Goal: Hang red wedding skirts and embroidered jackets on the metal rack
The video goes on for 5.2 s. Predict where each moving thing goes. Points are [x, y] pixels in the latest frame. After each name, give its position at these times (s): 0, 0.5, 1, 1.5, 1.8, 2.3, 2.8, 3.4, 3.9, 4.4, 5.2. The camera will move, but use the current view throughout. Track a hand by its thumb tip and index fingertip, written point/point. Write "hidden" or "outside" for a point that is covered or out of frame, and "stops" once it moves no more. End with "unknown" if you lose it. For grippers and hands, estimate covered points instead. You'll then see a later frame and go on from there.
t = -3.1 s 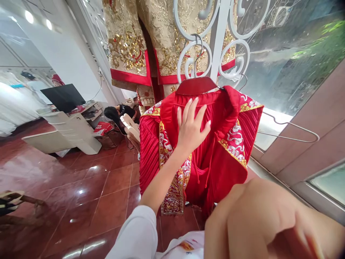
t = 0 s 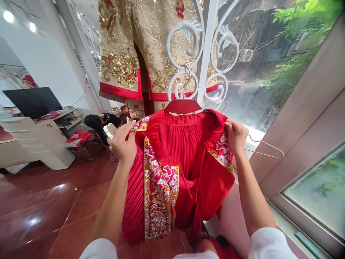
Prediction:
red pleated embroidered skirt: [177, 171] [177, 173] [176, 173] [181, 173] [178, 174] [175, 171] [176, 169] [173, 164] [171, 163] [172, 164] [173, 165]
left hand: [132, 130]/[136, 123] [146, 128]/[145, 121] [143, 112]/[138, 124] [164, 112]/[154, 120] [175, 160]/[165, 144] [154, 189]/[153, 173] [143, 197]/[143, 187] [159, 194]/[153, 188] [168, 220]/[166, 215] [182, 202]/[184, 201] [190, 214]/[185, 218]
right hand: [227, 122]/[223, 120] [208, 121]/[208, 114] [214, 110]/[215, 120] [200, 114]/[206, 119] [198, 156]/[213, 137] [210, 179]/[213, 168] [186, 196]/[184, 184] [181, 189]/[180, 190] [179, 191]/[180, 197] [182, 196]/[184, 200] [195, 178]/[195, 178]

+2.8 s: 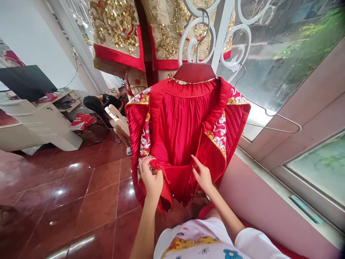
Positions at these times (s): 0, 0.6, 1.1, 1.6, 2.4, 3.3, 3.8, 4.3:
red pleated embroidered skirt: [184, 144] [181, 140] [179, 139] [179, 141] [181, 141] [181, 143] [182, 139] [181, 139]
left hand: [156, 167]/[155, 158] [170, 165]/[165, 159] [178, 186]/[177, 182] [189, 173]/[190, 173] [198, 181]/[193, 185] [184, 147]/[178, 155] [183, 148]/[183, 156] [187, 151]/[188, 161]
right hand: [194, 168]/[192, 158] [188, 163]/[187, 163] [187, 164]/[188, 169] [191, 167]/[192, 171] [203, 152]/[203, 152] [203, 141]/[202, 142] [203, 160]/[204, 167] [191, 164]/[190, 166]

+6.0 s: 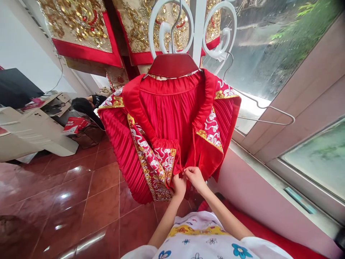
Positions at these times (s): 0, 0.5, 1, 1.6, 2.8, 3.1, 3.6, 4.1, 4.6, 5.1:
red pleated embroidered skirt: [171, 138] [169, 138] [170, 139] [172, 142] [170, 143] [170, 146] [172, 142] [170, 138] stops
left hand: [183, 172]/[184, 170] [186, 170]/[188, 167] [189, 164]/[191, 166] [184, 136]/[187, 136] [186, 147]/[183, 153] [186, 136]/[180, 135] [185, 155]/[186, 158] [185, 162]/[178, 161] [196, 164]/[187, 164] [186, 161]/[192, 163]
right hand: [184, 170]/[185, 175] [188, 163]/[188, 167] [190, 139]/[188, 142] [192, 144]/[191, 150] [194, 135]/[198, 140] [191, 134]/[194, 135] [190, 148]/[189, 154] [193, 160]/[199, 166] [199, 160]/[200, 158] [193, 156]/[200, 164]

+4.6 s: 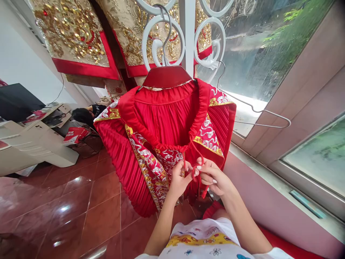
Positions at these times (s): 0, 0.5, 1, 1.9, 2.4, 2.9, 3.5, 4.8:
red pleated embroidered skirt: [168, 145] [168, 146] [169, 145] [172, 148] [171, 147] [171, 149] [171, 148] [176, 151]
left hand: [196, 172]/[187, 172] [186, 169]/[192, 170] [178, 166]/[179, 162] [126, 173]/[128, 181] [144, 165]/[137, 158] [185, 145]/[181, 143] [183, 144]/[184, 148] [133, 136]/[129, 145]
right hand: [198, 168]/[199, 165] [193, 163]/[200, 171] [198, 163]/[206, 170] [214, 150]/[211, 145] [207, 142]/[205, 137] [192, 137]/[190, 135] [192, 138]/[189, 137] [232, 110]/[229, 110]

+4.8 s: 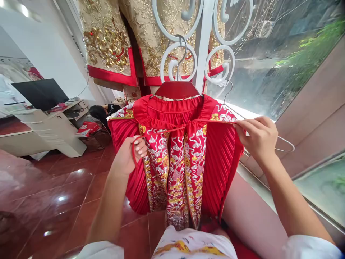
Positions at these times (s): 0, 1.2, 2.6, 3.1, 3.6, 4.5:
red pleated embroidered skirt: [177, 157] [175, 157] [177, 164] [176, 161] [176, 160] [176, 156]
left hand: [141, 137]/[135, 144] [184, 141]/[181, 138] [148, 132]/[150, 133] [163, 107]/[159, 103] [188, 112]/[185, 111] [176, 115]/[177, 115]
right hand: [235, 125]/[233, 125] [196, 136]/[190, 137] [221, 125]/[218, 128] [204, 121]/[200, 124] [188, 111]/[181, 108] [189, 114]/[189, 116]

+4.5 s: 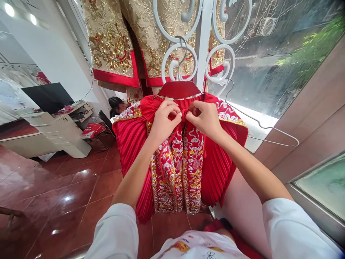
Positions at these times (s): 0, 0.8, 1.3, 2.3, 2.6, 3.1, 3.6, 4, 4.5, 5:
left hand: [178, 115]/[179, 115] [170, 125]/[170, 125] [169, 122]/[168, 124] [176, 109]/[179, 114] [167, 108]/[162, 119] [170, 119]/[171, 126] [151, 106]/[152, 100] [146, 96]/[140, 108] [122, 124]/[130, 121] [92, 117]/[99, 109]
right hand: [191, 113]/[191, 115] [210, 115]/[208, 118] [216, 115]/[212, 120] [211, 104]/[205, 110] [214, 102]/[215, 113] [218, 107]/[217, 117] [212, 105]/[210, 100] [218, 95]/[218, 107] [213, 103]/[206, 101] [209, 105]/[204, 105]

